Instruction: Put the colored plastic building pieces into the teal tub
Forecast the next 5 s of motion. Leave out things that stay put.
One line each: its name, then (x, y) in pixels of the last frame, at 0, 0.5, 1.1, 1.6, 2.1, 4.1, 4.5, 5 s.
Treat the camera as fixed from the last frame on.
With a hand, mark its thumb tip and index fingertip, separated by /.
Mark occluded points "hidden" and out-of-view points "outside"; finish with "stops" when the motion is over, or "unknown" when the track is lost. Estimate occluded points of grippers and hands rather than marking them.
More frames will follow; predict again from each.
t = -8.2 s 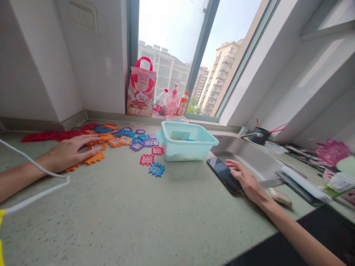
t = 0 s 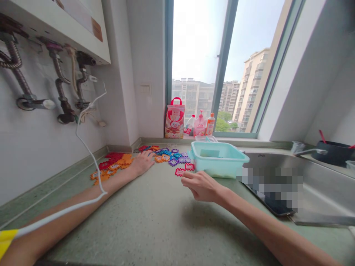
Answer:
blue square building piece: (191, 180) (191, 180) (191, 179) (191, 177) (190, 178) (187, 191) stops
bunch of purple and orange building pieces: hidden hidden hidden (164, 161) (164, 161) (164, 161) (166, 157) (155, 165)
left hand: (153, 161)/(155, 155) (157, 152)/(152, 148) (156, 154)/(151, 151) (153, 158)/(151, 155) (163, 174)/(164, 167) unknown

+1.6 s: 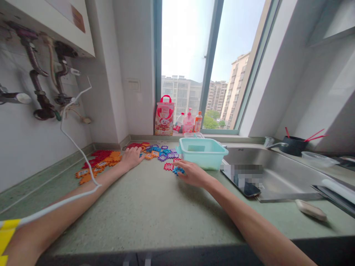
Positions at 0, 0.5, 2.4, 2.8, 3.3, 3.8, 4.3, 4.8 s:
blue square building piece: (179, 171) (177, 171) (175, 183) (175, 183) (175, 183) (175, 183) (174, 191) (172, 194)
bunch of purple and orange building pieces: (153, 155) (153, 155) (153, 155) (155, 153) (144, 161) (143, 161) hidden hidden
left hand: (143, 155)/(140, 152) (153, 170)/(153, 162) unknown
right hand: (180, 172)/(171, 165) (182, 170)/(174, 165) (180, 173)/(174, 174) (181, 172)/(175, 172) (182, 172)/(177, 171) (180, 177)/(177, 174) (175, 182)/(173, 180) (171, 185)/(170, 180)

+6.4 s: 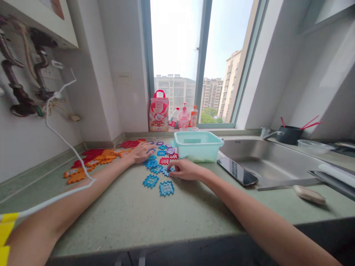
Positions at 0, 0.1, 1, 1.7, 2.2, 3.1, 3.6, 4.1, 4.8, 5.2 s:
bunch of blue building pieces: (151, 163) (151, 162) (143, 182) (132, 191) (132, 191) (132, 191) (132, 191) (131, 192) (129, 190) (133, 177)
small stack of blue building pieces: hidden hidden hidden hidden hidden (161, 176) (163, 179) (165, 183) (161, 175) (166, 174)
left hand: (154, 152)/(157, 148) (156, 149)/(160, 147) (147, 174)/(153, 169) (137, 165)/(141, 163) (140, 171)/(145, 171) (134, 178)/(139, 170) (132, 183)/(132, 175) (133, 199)/(134, 186) (125, 202)/(126, 189) (133, 183)/(133, 177)
right hand: (170, 176)/(168, 172) (170, 175)/(167, 172) (170, 177)/(176, 173) (170, 172)/(170, 170) (175, 171)/(171, 168) (163, 179)/(163, 175) (168, 181)/(168, 177) (170, 192)/(169, 186) (164, 180)/(160, 175) (168, 180)/(165, 173)

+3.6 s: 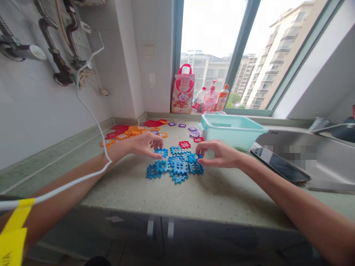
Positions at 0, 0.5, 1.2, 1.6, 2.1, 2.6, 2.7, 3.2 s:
bunch of blue building pieces: (160, 167) (161, 166) (158, 164) (161, 153) (173, 144) (173, 150) (173, 150) (177, 152)
small stack of blue building pieces: (192, 158) (194, 163) (189, 154) (193, 155) (191, 154) (195, 155) (195, 152) (184, 151)
left hand: (161, 158)/(159, 151) (163, 172)/(162, 161) (155, 173)/(155, 162) (161, 158)/(160, 153) (175, 150)/(171, 142) (176, 155)/(173, 147) (176, 156)/(174, 148) (181, 161)/(182, 141)
right hand: (199, 161)/(198, 158) (199, 172)/(198, 166) (192, 160)/(187, 155) (195, 161)/(193, 154) (194, 160)/(191, 154) (198, 161)/(195, 154) (199, 159)/(195, 151) (183, 158)/(180, 150)

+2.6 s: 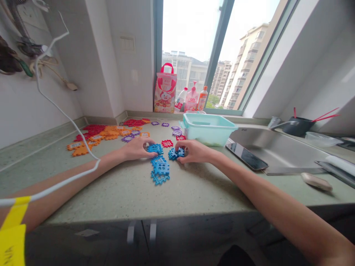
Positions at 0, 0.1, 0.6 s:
small stack of blue building pieces: (176, 154) (177, 151) (165, 151)
left hand: (158, 155)/(155, 147) (157, 156)/(156, 148) (163, 161)/(164, 141)
right hand: (179, 159)/(176, 153) (180, 157)/(177, 150) (165, 158)/(162, 150)

